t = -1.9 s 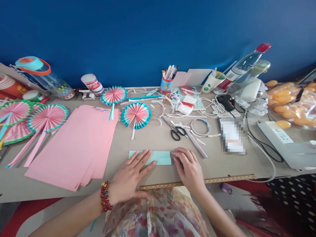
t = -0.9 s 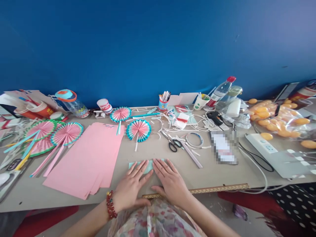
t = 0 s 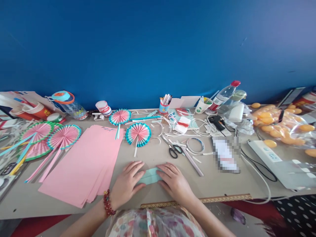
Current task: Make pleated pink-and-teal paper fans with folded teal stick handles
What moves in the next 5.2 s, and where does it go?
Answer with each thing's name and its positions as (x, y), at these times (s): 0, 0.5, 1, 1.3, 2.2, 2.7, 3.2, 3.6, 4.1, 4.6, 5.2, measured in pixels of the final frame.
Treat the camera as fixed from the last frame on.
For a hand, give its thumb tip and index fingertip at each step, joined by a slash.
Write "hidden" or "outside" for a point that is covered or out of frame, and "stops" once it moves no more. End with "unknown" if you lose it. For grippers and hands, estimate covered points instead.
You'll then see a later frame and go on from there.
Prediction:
light teal paper strip: (150, 176) (150, 173) (150, 171) (150, 170) (150, 174) (151, 166) (150, 173) (150, 170) stops
left hand: (145, 183)/(146, 172) (143, 178)/(143, 181) (140, 172)/(140, 171) (140, 171)/(140, 170) (138, 178)/(139, 177) (140, 165)/(143, 167) (140, 177)/(143, 176) (141, 168)/(141, 167) (139, 167)/(140, 165) (137, 165)/(138, 158) (138, 171)/(143, 172)
right hand: (160, 179)/(156, 173) (160, 178)/(159, 175) (162, 169)/(159, 169) (162, 168)/(159, 167) (162, 176)/(161, 174) (163, 166)/(161, 167) (163, 179)/(160, 178) (162, 169)/(160, 169) stops

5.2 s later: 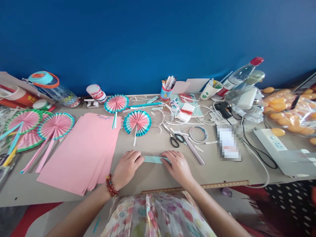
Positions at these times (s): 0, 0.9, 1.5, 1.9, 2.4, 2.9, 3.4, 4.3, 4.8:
light teal paper strip: (152, 159) (150, 156) (150, 160) (154, 160) (156, 160) (152, 153) (149, 149) (145, 150) (145, 150)
pale pink craft knife: (194, 150) (194, 150) (194, 150) (194, 150) (190, 143) (195, 146) (175, 154) stops
left hand: (137, 160)/(143, 162) (147, 175)/(150, 160) (138, 182)/(142, 160) (135, 182)/(139, 161) (149, 167)/(154, 155) (146, 155)/(152, 155) (144, 151)/(150, 149) (157, 171)/(161, 150) (157, 174)/(161, 150)
right hand: (163, 157)/(162, 158) (154, 173)/(150, 158) (160, 182)/(163, 160) (178, 169)/(177, 158) (192, 144)/(192, 144) (195, 149)/(191, 145) (180, 156)/(175, 152) (178, 153)/(173, 150) (178, 153)/(172, 151)

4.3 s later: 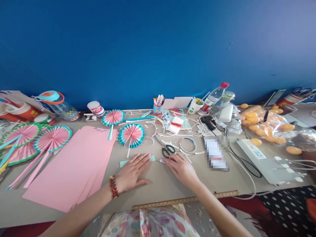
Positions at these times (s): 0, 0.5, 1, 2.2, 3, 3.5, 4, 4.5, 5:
pale pink craft knife: (169, 164) (168, 165) (166, 164) (163, 166) (160, 169) (166, 162) (167, 165) (160, 166) (158, 166)
left hand: (149, 183)/(153, 160) (149, 185)/(153, 160) (149, 186)/(153, 160) (143, 186)/(146, 160) (143, 186)/(146, 159) (145, 168)/(148, 154) (145, 161)/(149, 161) (145, 157)/(148, 159) (137, 185)/(142, 161)
right hand: (169, 163)/(164, 161) (169, 163)/(164, 161) (167, 164)/(162, 161) (162, 165)/(157, 162) (161, 169)/(155, 166) (169, 161)/(164, 157) (169, 165)/(163, 160) (160, 167)/(155, 164) (159, 166)/(154, 163)

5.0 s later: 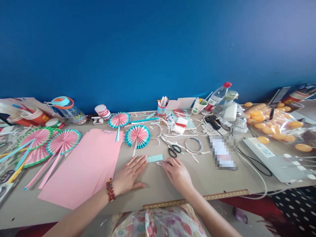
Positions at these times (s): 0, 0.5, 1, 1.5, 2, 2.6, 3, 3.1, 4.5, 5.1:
pale pink craft knife: (165, 166) (162, 166) (160, 168) (159, 167) (155, 167) (153, 169) (152, 169) (152, 168) (148, 168) (146, 170)
right hand: (165, 166)/(161, 163) (163, 166)/(158, 163) (159, 167)/(155, 164) (158, 167)/(154, 164) (155, 168)/(150, 165) (151, 169)/(147, 166) (151, 169)/(148, 166) (152, 169)/(148, 166) (148, 169)/(146, 167) (146, 170)/(144, 169)

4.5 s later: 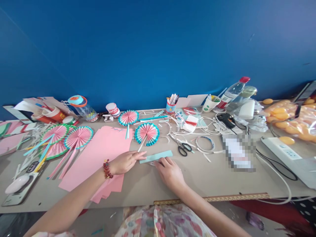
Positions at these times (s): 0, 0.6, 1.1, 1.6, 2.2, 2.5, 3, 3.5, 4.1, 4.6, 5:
light teal paper strip: (156, 157) (156, 156) (156, 156) (160, 159) (157, 161) (159, 163) (164, 159) (166, 170) (165, 176) stops
pale pink craft knife: (159, 166) (157, 167) (178, 159) (203, 149) (210, 149) stops
left hand: (137, 160)/(149, 152) (136, 161)/(148, 151) (141, 164)/(150, 159) (145, 161)/(147, 160) (147, 160)/(149, 160) (149, 159)/(150, 157) (147, 155)/(149, 150) (155, 173)/(156, 165) (160, 178)/(158, 180) (157, 175)/(157, 177) (157, 172)/(156, 175)
right hand: (159, 167)/(156, 164) (157, 167)/(154, 166) (175, 158)/(169, 154) (197, 149)/(194, 142) (169, 161)/(167, 163) (173, 158)/(170, 160) (176, 159)/(174, 161) (177, 168)/(175, 167) (173, 179)/(172, 181) (175, 176)/(175, 179) (176, 174)/(175, 177)

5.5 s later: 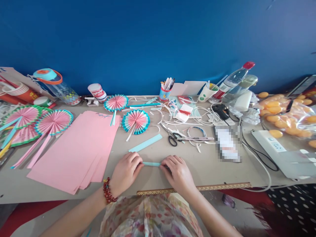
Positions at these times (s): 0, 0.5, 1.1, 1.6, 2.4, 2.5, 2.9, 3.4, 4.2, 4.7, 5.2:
left hand: (143, 163)/(142, 166) (143, 165)/(142, 165) (143, 165)/(144, 166) (141, 161)/(140, 163) (148, 170)/(148, 169) (146, 169)/(146, 170) (145, 166)/(148, 167) (138, 161)/(137, 164) (137, 161)/(134, 164) (137, 161)/(134, 164) (134, 161)/(134, 161)
right hand: (163, 165)/(162, 167) (163, 167)/(162, 168) (164, 167)/(164, 168) (166, 162)/(162, 162) (160, 163)/(159, 166) (161, 164)/(160, 167) (165, 168)/(163, 170) (167, 164)/(168, 166) (167, 163)/(170, 167) stops

